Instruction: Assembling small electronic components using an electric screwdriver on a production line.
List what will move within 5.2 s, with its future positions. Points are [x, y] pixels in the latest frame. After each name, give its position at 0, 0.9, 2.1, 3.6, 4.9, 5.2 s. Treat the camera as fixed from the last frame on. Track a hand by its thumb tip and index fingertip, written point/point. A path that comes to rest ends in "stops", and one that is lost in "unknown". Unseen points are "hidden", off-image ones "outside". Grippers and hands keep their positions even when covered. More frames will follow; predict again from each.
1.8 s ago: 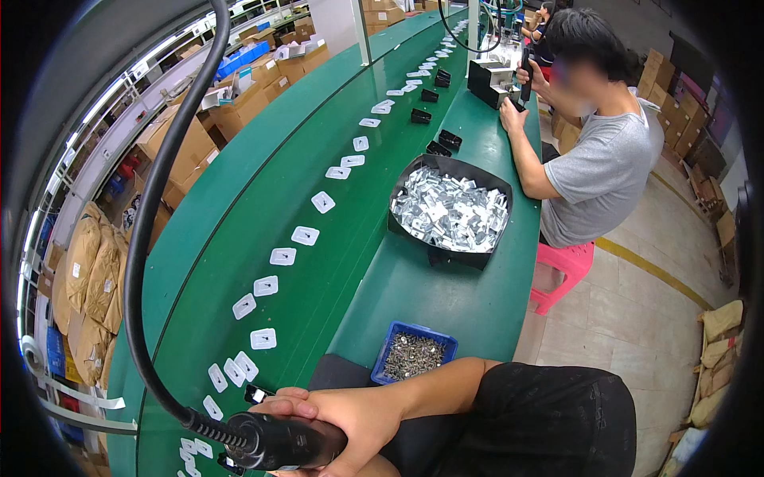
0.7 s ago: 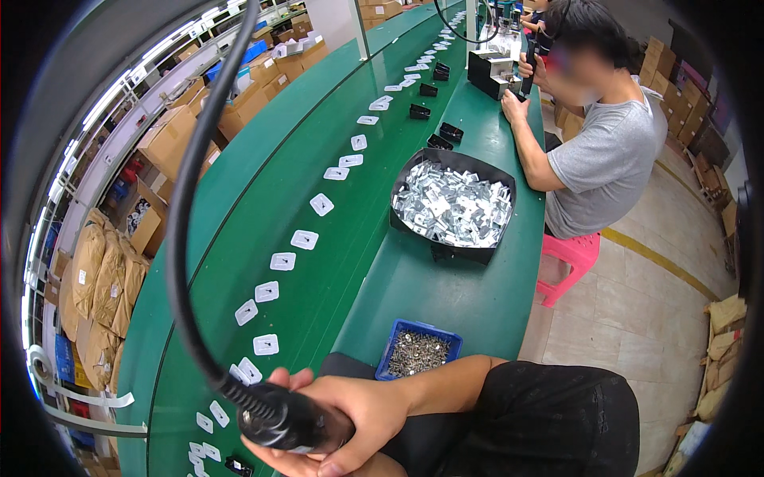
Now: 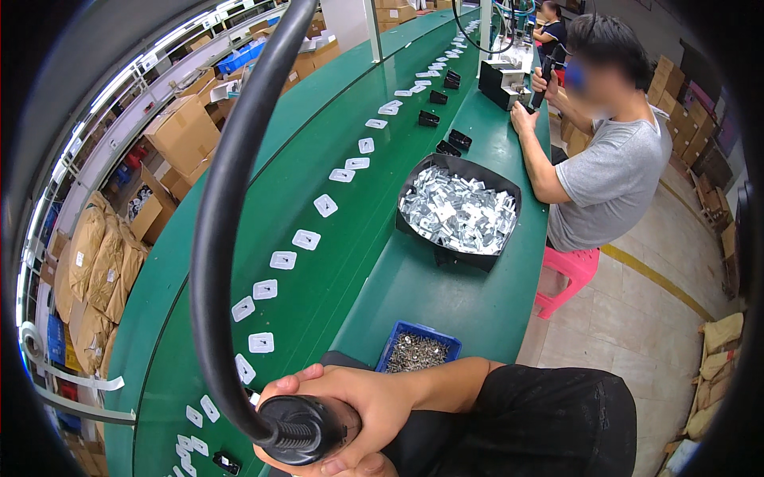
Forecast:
black electric screwdriver: [308, 428] [358, 343] [352, 339] [383, 342] [406, 356] [412, 356]
left hand: [345, 452]/[235, 401] outside outside [417, 395]/[324, 330] [430, 387]/[356, 326] [427, 384]/[357, 329]
right hand: [331, 471]/[275, 432] [338, 458]/[265, 392] [331, 443]/[282, 377] [371, 414]/[327, 371] [342, 469]/[297, 424] [357, 439]/[318, 381]

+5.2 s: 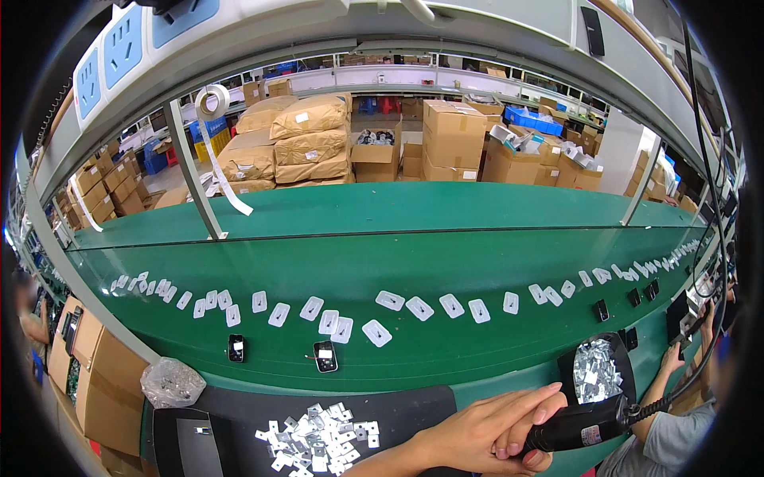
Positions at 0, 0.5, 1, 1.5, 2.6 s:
black electric screwdriver: [573, 427] [589, 425] outside outside [593, 467]
left hand: [527, 459]/[552, 391] [510, 440]/[533, 405] [512, 464]/[516, 460] [502, 470]/[511, 466] [519, 446]/[533, 437]
right hand: [496, 451]/[522, 398] [601, 433]/[616, 399] outside/[615, 472] outside outside/[596, 456]

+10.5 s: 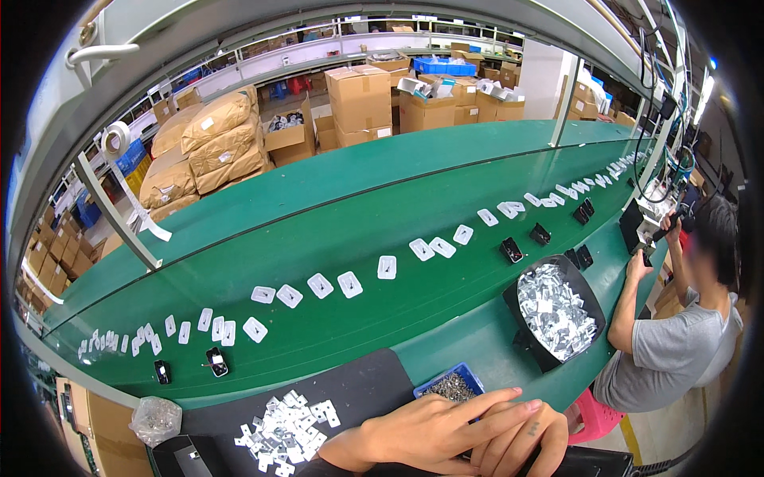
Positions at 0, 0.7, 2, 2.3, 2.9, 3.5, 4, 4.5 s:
left hand: [490, 446]/[528, 406] [494, 453]/[530, 409] [490, 456]/[536, 411] [491, 460]/[542, 413] [491, 455]/[538, 410] [489, 455]/[531, 414] stops

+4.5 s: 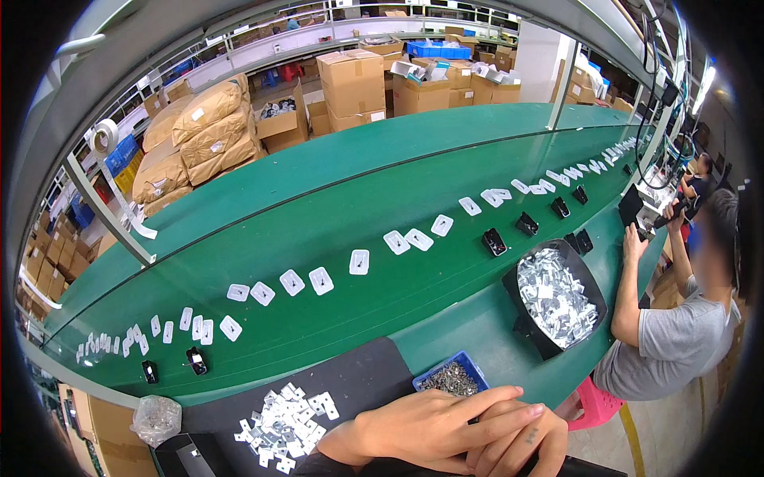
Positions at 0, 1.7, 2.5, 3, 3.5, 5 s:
black electric screwdriver: [587, 469] [592, 459] [590, 456] [593, 455] [591, 455] [640, 399]
black plastic housing with wires: [493, 242] [493, 242] [493, 242] [493, 242] [493, 242] [455, 263]
left hand: [492, 454]/[531, 408] [492, 449]/[541, 395] [492, 449]/[532, 400] [497, 445]/[535, 398] [491, 450]/[537, 393] [462, 275]/[456, 261]
right hand: [538, 476]/outside [543, 468]/outside [541, 465]/outside [544, 462]/outside [546, 465]/outside [629, 434]/[620, 430]

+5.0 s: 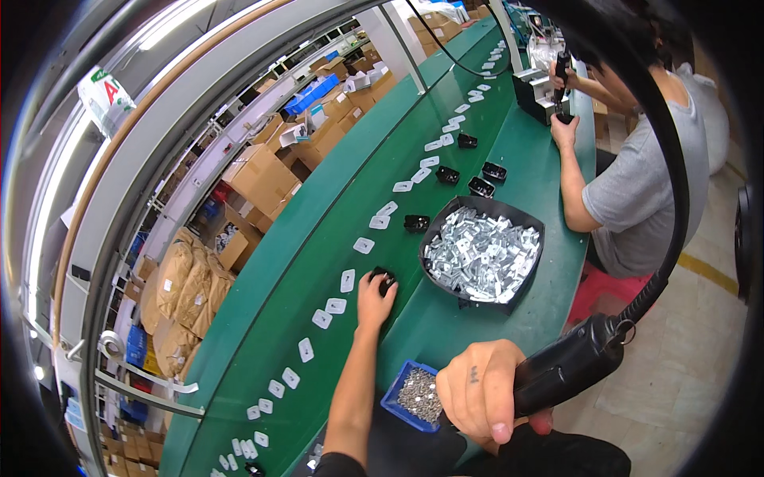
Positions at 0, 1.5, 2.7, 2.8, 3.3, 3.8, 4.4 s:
black electric screwdriver: [552, 373] [477, 382] [466, 387] [465, 392] [400, 382] [415, 398] [429, 428]
black plastic housing with wires: [383, 281] [377, 431] [379, 435] [378, 436] [368, 436] stops
left hand: [395, 286]/[384, 278] [343, 462]/[332, 457] [372, 439]/[359, 434] [368, 437]/[359, 433] [372, 448]/[355, 439] [410, 443]/[399, 437] [429, 429]/[421, 418]
right hand: [554, 423]/[504, 438] [534, 396]/[499, 377] [507, 418]/[488, 395] [507, 423]/[488, 399] [396, 395]/[382, 355] [425, 408]/[394, 359] [445, 447]/[401, 399]

